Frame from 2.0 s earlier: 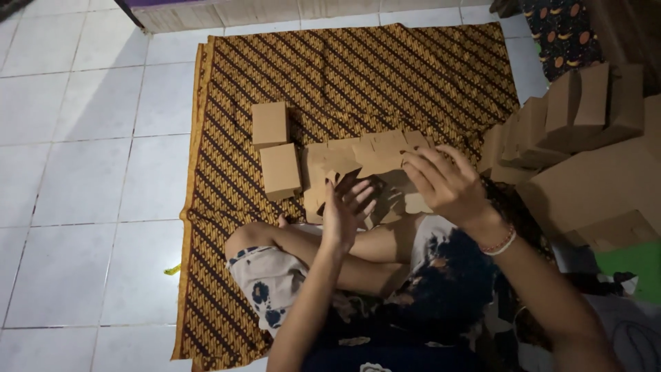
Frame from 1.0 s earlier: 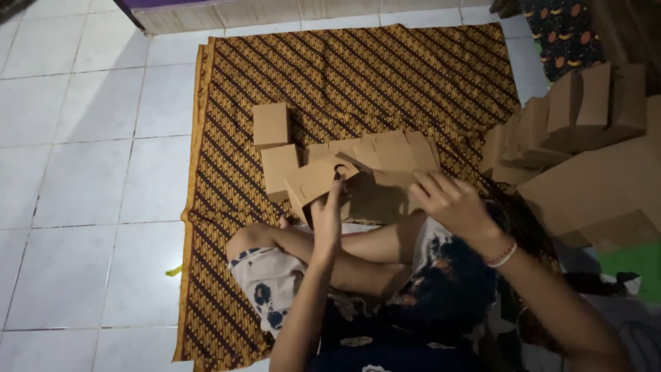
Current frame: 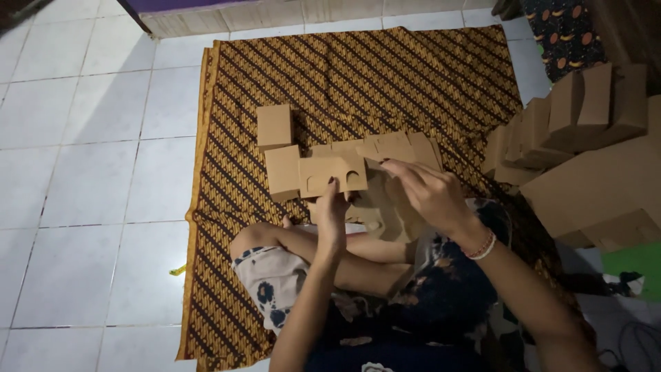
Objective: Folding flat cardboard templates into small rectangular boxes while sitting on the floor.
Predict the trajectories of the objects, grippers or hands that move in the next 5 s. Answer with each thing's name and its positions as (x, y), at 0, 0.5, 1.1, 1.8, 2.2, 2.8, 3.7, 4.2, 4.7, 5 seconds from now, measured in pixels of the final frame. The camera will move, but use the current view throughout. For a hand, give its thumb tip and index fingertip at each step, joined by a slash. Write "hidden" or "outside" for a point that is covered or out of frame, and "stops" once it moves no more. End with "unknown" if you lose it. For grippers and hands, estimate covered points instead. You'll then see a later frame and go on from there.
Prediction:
brown cardboard box with lid: (367, 191) (367, 191) (370, 191) (370, 195) (381, 196) (384, 194) (384, 192) (385, 190) (374, 189) (373, 191)
left hand: (336, 176)/(349, 186) (335, 178)/(351, 176) (349, 171)/(351, 168) (372, 189)/(365, 181) (399, 198)/(388, 194) (382, 191)/(373, 185) (382, 187)/(387, 191) (387, 187)/(384, 186) (371, 181)/(363, 180) (370, 178)/(363, 181)
right hand: (400, 171)/(382, 162) (401, 173)/(381, 172) (396, 178)/(382, 172) (387, 181)/(386, 177) (391, 173)/(390, 170) (401, 172)/(397, 168) (397, 176)/(396, 173) (400, 177)/(397, 175) (388, 192)/(388, 171) (388, 197)/(391, 175)

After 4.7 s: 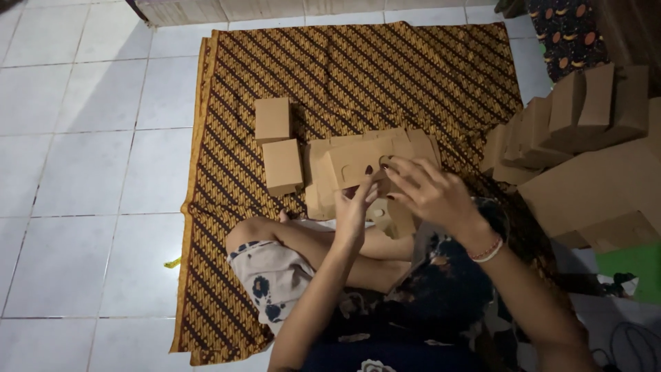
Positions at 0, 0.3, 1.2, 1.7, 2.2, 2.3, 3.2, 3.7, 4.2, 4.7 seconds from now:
brown cardboard box with lid: (376, 184) (375, 186) (363, 197) (347, 187) (358, 167) stops
left hand: (372, 176)/(364, 175) (372, 173)/(364, 176) (330, 177)/(340, 174) (333, 182)/(345, 174) (343, 186)/(356, 173) (351, 190)/(358, 175) (354, 185)/(363, 177) (361, 182)/(361, 169) (363, 178)/(353, 171) (347, 174)/(362, 199)
right hand: (390, 188)/(390, 167) (390, 192)/(393, 170) (414, 176)/(434, 129) (386, 199)/(410, 146) (392, 180)/(412, 141) (393, 180)/(413, 142) (389, 188)/(405, 150) (396, 184)/(404, 153) (401, 181)/(409, 152) (391, 189)/(407, 147)

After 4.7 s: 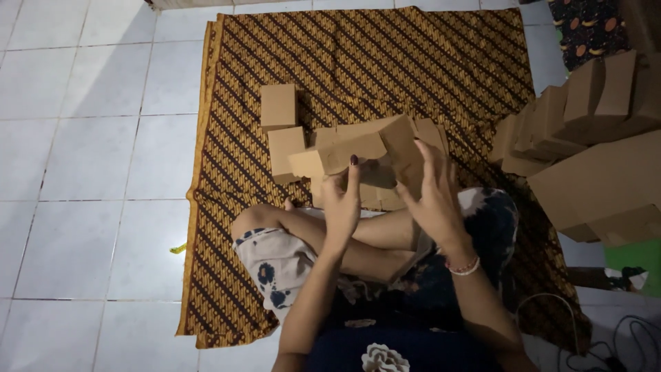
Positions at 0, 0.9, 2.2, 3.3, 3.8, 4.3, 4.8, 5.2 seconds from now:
brown cardboard box with lid: (367, 155) (361, 154) (379, 139) (365, 173) (361, 159) (350, 158) (368, 162) (356, 159)
left hand: (355, 160)/(370, 186) (356, 130)/(360, 120) (345, 187)/(310, 143) (343, 177)/(314, 150) (347, 180)/(310, 159) (334, 171)/(306, 163) (353, 172)/(309, 159) (343, 171)/(306, 161)
right hand: (398, 178)/(416, 135) (407, 162)/(410, 123) (424, 173)/(439, 142) (415, 165)/(406, 145) (416, 172)/(403, 149) (412, 174)/(388, 155) (415, 182)/(424, 152) (422, 193)/(387, 151)

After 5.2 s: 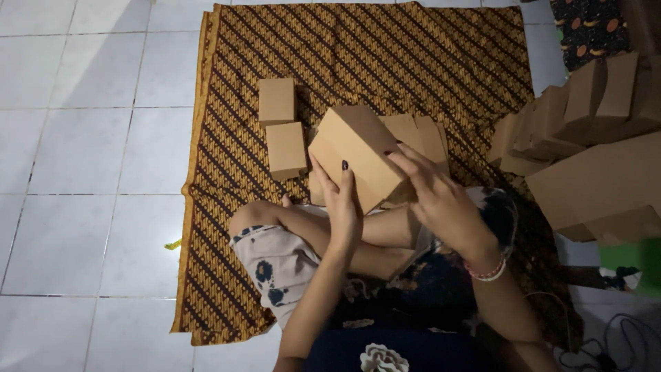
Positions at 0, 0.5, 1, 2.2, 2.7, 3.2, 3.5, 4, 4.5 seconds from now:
brown cardboard box with lid: (356, 157) (359, 157) (350, 171) (447, 36) (450, 26) (434, 78) (405, 89) stops
brown die-cut cardboard template: hidden (401, 142) (401, 142) (401, 142) (401, 142) (401, 142) (401, 142) (361, 184) (362, 184)
left hand: (343, 168)/(306, 157) (318, 174)/(307, 160) (312, 183)/(299, 167) unknown
right hand: (423, 193)/(390, 150) (375, 205)/(373, 167) (391, 214)/(394, 182) (460, 103)/(459, 105) (463, 92)/(467, 91) (440, 123)/(459, 112) (406, 173)/(416, 155) (402, 179)/(419, 172) (406, 178)/(418, 175)

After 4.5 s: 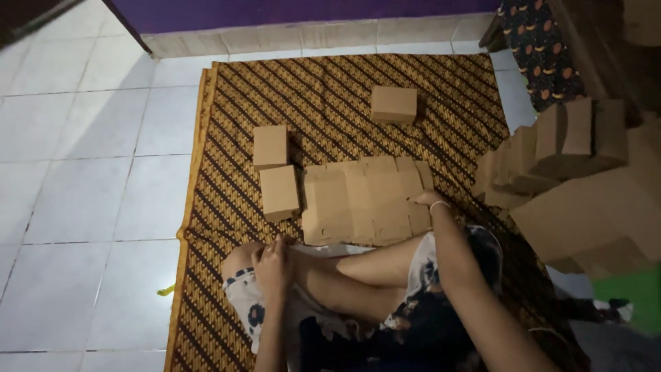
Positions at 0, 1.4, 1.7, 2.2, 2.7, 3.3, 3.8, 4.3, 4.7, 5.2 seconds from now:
brown die-cut cardboard template: (366, 202) (409, 192) (376, 221) (368, 251) (380, 243) (373, 227) (379, 212) (371, 204) stops
left hand: (290, 253)/(282, 236) (325, 239)/(319, 219) (371, 258)/(349, 215) (344, 250)/(354, 228) (351, 257)/(365, 253) (370, 238)/(348, 248) (379, 236)/(376, 224) (391, 238)/(395, 223) (391, 238)/(397, 226) (391, 233)/(391, 216)
right hand: (407, 203)/(419, 200) (457, 215)/(460, 200) (389, 281)/(382, 259) (406, 247)/(396, 220) (416, 214)/(405, 209) (428, 210)/(420, 211) (437, 214)/(433, 214) (418, 222)/(420, 219) (416, 223)/(416, 218) (410, 225)/(411, 220)

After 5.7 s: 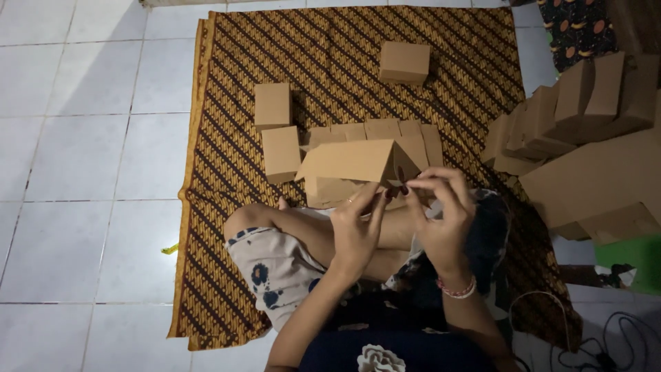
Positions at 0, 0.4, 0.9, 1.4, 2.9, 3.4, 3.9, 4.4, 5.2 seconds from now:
brown die-cut cardboard template: (362, 163) (362, 166) (363, 163) (384, 170) (357, 156) (365, 162) (372, 179) (365, 181) (364, 183)
left hand: (386, 194)/(383, 173) (390, 194)/(388, 177) (399, 199)/(395, 174) (363, 200)/(361, 183) (381, 216)/(380, 201) (396, 211)/(387, 207) (397, 206)/(389, 187) (396, 195)/(393, 184) (404, 184)/(393, 204)
right hand: (407, 185)/(405, 184) (405, 183)/(404, 184) (401, 181)/(402, 184) (459, 163)/(460, 166) (402, 202)/(407, 188) (407, 183)/(401, 184) (415, 167)/(414, 173) (414, 174)/(413, 173) (417, 175)/(412, 174)

